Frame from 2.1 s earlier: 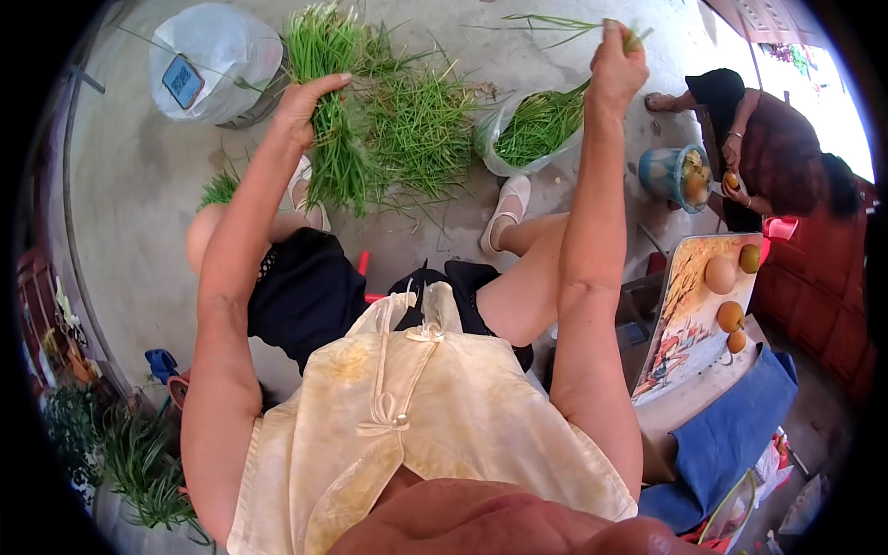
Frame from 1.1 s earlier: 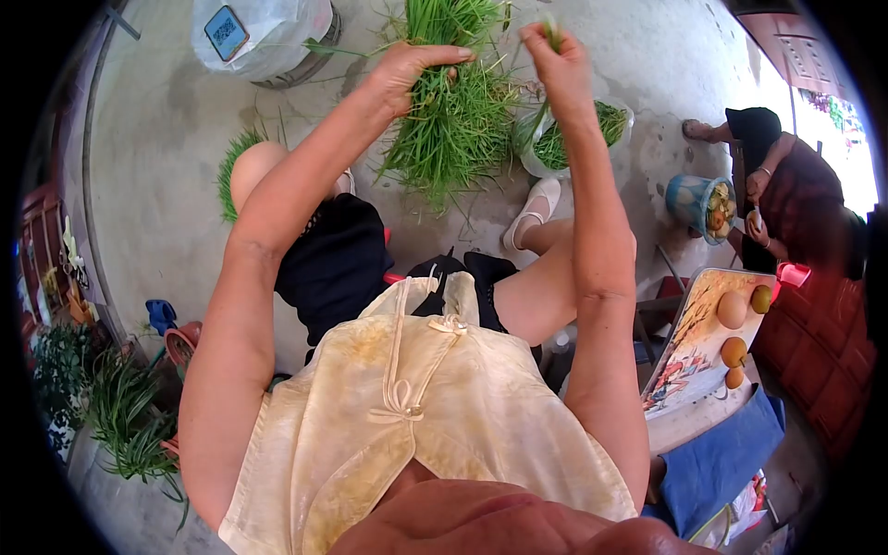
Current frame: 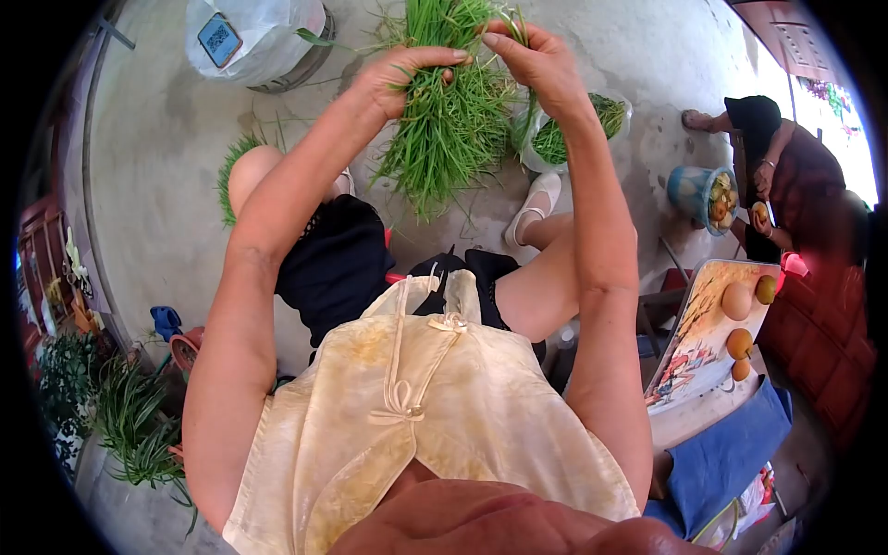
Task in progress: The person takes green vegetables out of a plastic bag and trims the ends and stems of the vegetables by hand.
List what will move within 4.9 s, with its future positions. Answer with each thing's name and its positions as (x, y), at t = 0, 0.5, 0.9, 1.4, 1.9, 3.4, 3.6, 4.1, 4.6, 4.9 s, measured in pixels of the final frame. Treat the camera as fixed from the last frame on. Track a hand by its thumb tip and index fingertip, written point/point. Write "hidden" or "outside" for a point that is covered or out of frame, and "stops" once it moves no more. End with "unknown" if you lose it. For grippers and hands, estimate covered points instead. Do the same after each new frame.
large bunch of green chives: (436, 94) (437, 89) (429, 86) (439, 90) (426, 86) (381, 95) (404, 84) (435, 91) (428, 90) (423, 90)
small handful of green chives: (531, 76) (519, 76) (544, 68) (519, 75) (574, 53) (669, 75) (598, 66) (517, 65) (552, 54) (535, 56)
left hand: (463, 56)/(467, 60) (463, 51)/(462, 50) (455, 50)/(455, 51) (467, 55)/(466, 54) (446, 56)/(458, 60) (400, 69)/(397, 74) (418, 39)/(427, 41) (464, 53)/(466, 53) (452, 51)/(455, 53) (444, 48)/(453, 54)
right hand: (492, 40)/(491, 38) (473, 44)/(476, 45) (507, 33)/(508, 34) (478, 40)/(477, 43) (595, 15)/(581, 21) (679, 36)/(675, 41) (580, 20)/(580, 26) (493, 27)/(490, 35) (522, 20)/(531, 20) (495, 35)/(500, 39)

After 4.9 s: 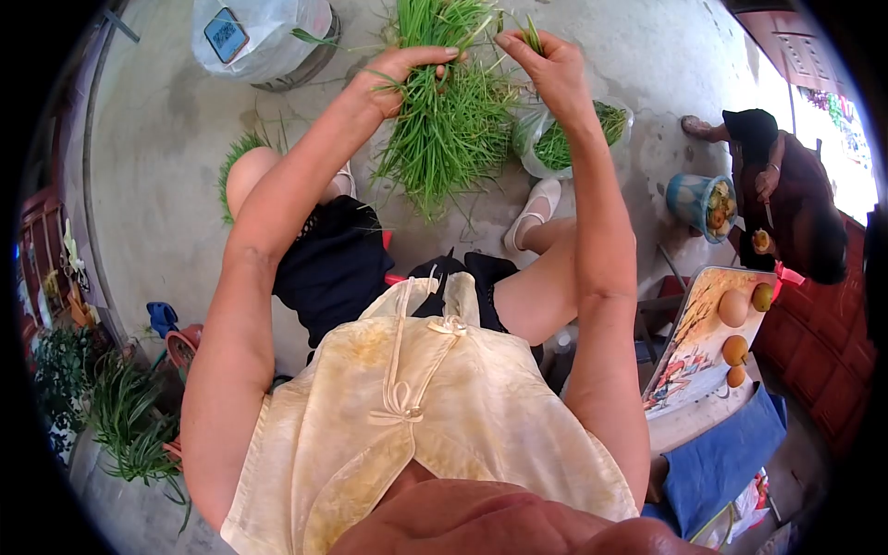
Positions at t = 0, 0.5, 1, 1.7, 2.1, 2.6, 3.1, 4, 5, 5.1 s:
large bunch of green chives: (431, 93) (441, 93) (431, 91) (439, 85) (420, 77) (447, 76) (450, 75) (369, 64) (439, 72) (440, 74)
small handful of green chives: (542, 64) (522, 79) (549, 71) (529, 77) (593, 74) (474, 52) (467, 65) hidden hidden hidden
left hand: (454, 53)/(462, 59) (470, 56)/(470, 56) (457, 57)/(453, 55) (468, 55)/(467, 53) (438, 34)/(448, 37) (464, 53)/(453, 38) (464, 58)/(436, 35) (382, 30)/(381, 23) (432, 30)/(480, 18) (442, 37)/(482, 25)
right hand: (505, 42)/(508, 46) (493, 44)/(496, 47) (519, 31)/(523, 34) (507, 43)/(505, 46) (623, 32)/(618, 42) (457, 57)/(454, 38) (447, 61)/(439, 47) (473, 121)/(489, 111) (451, 88)/(443, 89) (445, 90)/(437, 91)

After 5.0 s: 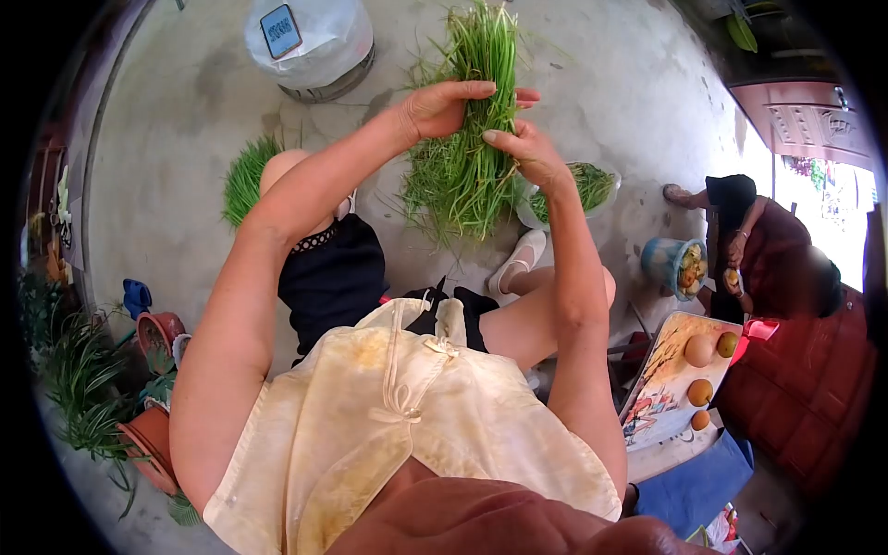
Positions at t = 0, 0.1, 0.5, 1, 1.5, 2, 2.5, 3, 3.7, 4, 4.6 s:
large bunch of green chives: (484, 118) (483, 119) (453, 117) (471, 137) (436, 130) (463, 139) (466, 134) (459, 130) (455, 129) (455, 127) (463, 133)
small handful of green chives: hidden hidden (535, 135) (557, 118) (632, 144) (569, 136) (538, 129) (550, 125) (559, 130) (561, 120) (570, 112)
left hand: (493, 84)/(525, 82) (497, 91)/(524, 87) (480, 87)/(485, 88) (502, 126)/(501, 119) (463, 117)/(459, 115) (494, 104)/(501, 106) (500, 107)/(497, 109) (491, 99)/(494, 99) (492, 101)/(493, 103) (487, 99)/(487, 102) (499, 114)/(496, 111)
right hand: (490, 132)/(481, 133) (484, 133)/(474, 133) (510, 125)/(515, 113) (536, 92)/(536, 91) (649, 106)/(650, 111) (558, 97)/(557, 100) (514, 102)/(517, 103) (525, 97)/(524, 101) (541, 92)/(541, 94) (539, 102)/(549, 108) (586, 82)/(576, 89)

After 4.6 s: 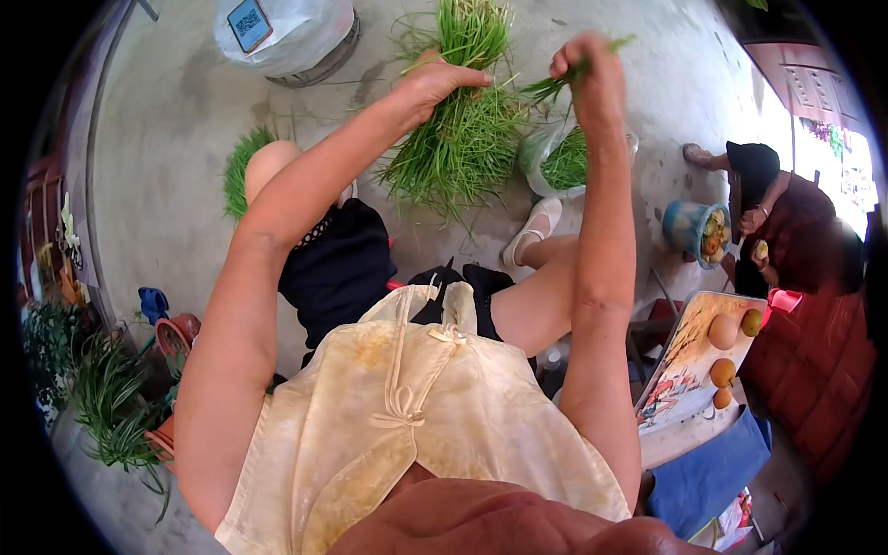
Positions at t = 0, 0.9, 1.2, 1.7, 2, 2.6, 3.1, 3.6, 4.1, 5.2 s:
large bunch of green chives: (452, 105) (403, 99) (447, 98) (452, 97) (451, 99) (456, 101) (458, 99) (429, 101) (442, 102) (453, 97)
small handful of green chives: (574, 72) (663, 106) (557, 92) (538, 93) (536, 85) (534, 86) (562, 88) (624, 95) (566, 99) (552, 84)
left hand: (491, 80)/(488, 76) (441, 69)/(438, 69) (482, 62)/(485, 58) (482, 57)/(490, 60) (482, 58)/(486, 60) (489, 62)/(495, 63) (492, 81)/(490, 67) (467, 84)/(463, 74) (473, 57)/(479, 58) (481, 57)/(486, 58)
right hand: (591, 36)/(580, 45) (678, 65)/(678, 70) (544, 53)/(546, 57) (523, 48)/(521, 53) (508, 52)/(505, 53) (515, 47)/(510, 47) (568, 34)/(564, 41) (646, 44)/(646, 60) (562, 43)/(567, 50) (522, 47)/(521, 46)

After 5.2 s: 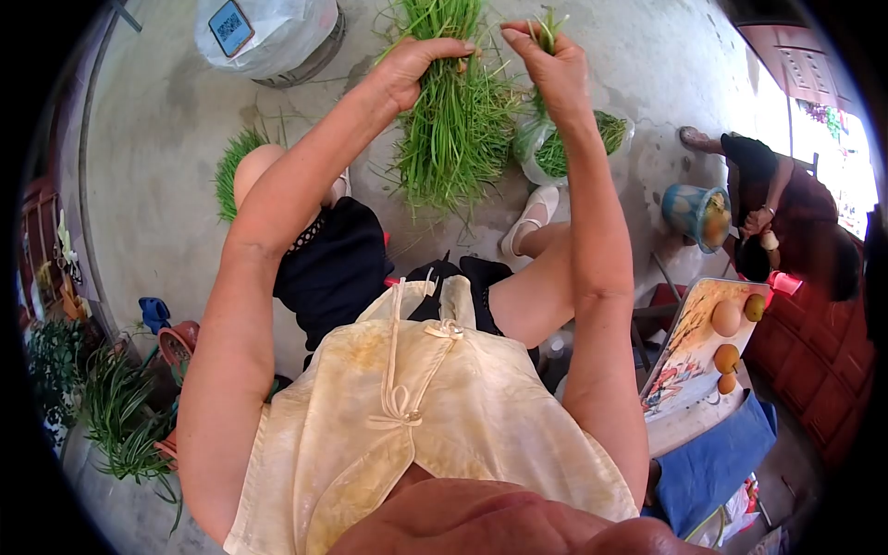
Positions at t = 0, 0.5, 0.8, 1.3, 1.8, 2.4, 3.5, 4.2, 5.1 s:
large bunch of green chives: (441, 90) (448, 93) (439, 91) (442, 92) (454, 98) (451, 98) (457, 101) (447, 96) (450, 96)
small handful of green chives: (544, 72) (531, 79) (550, 70) (530, 76) (556, 77) (553, 84) (541, 91) (553, 84) (530, 89)
left hand: (468, 48)/(474, 49) (482, 52)/(483, 51) (473, 53)/(474, 54) (474, 58)/(474, 58) (489, 82)/(485, 76) (481, 77)/(481, 74) (493, 57)/(497, 58) (481, 52)/(478, 53) (481, 58)/(480, 58)
right hand: (510, 36)/(510, 34) (491, 45)/(498, 47) (517, 36)/(526, 39) (496, 44)/(499, 45) (559, 19)/(551, 28) (543, 28)/(545, 32) (530, 35)/(530, 39) (526, 45)/(530, 49) (500, 47)/(501, 50)

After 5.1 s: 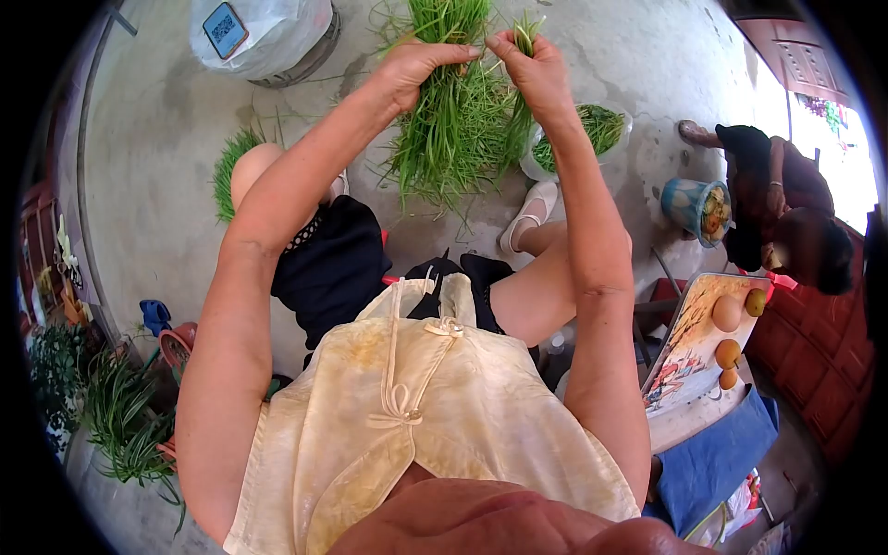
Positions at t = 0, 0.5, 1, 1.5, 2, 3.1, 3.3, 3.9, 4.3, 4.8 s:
large bunch of green chives: (443, 92) (435, 92) (438, 95) (441, 92) (440, 94) (438, 92) (438, 88) (450, 89) (460, 102) (424, 98)
small handful of green chives: (523, 83) (556, 72) (525, 83) (521, 83) (527, 85) (544, 79) (562, 75) (574, 74) (550, 82) (611, 83)
left hand: (473, 53)/(472, 53) (470, 54)/(467, 53) (471, 54)/(474, 54) (475, 51)/(482, 47) (474, 54)/(478, 51) (469, 52)/(474, 53) (469, 44)/(474, 47) (484, 53)/(487, 51) (498, 88)/(498, 74) (464, 76)/(463, 74)
right hand: (492, 42)/(494, 44) (527, 27)/(531, 28) (495, 44)/(494, 46) (493, 43)/(492, 50) (499, 41)/(499, 45) (513, 55)/(518, 50) (526, 45)/(528, 39) (593, 25)/(583, 39) (534, 25)/(538, 32) (630, 29)/(631, 34)

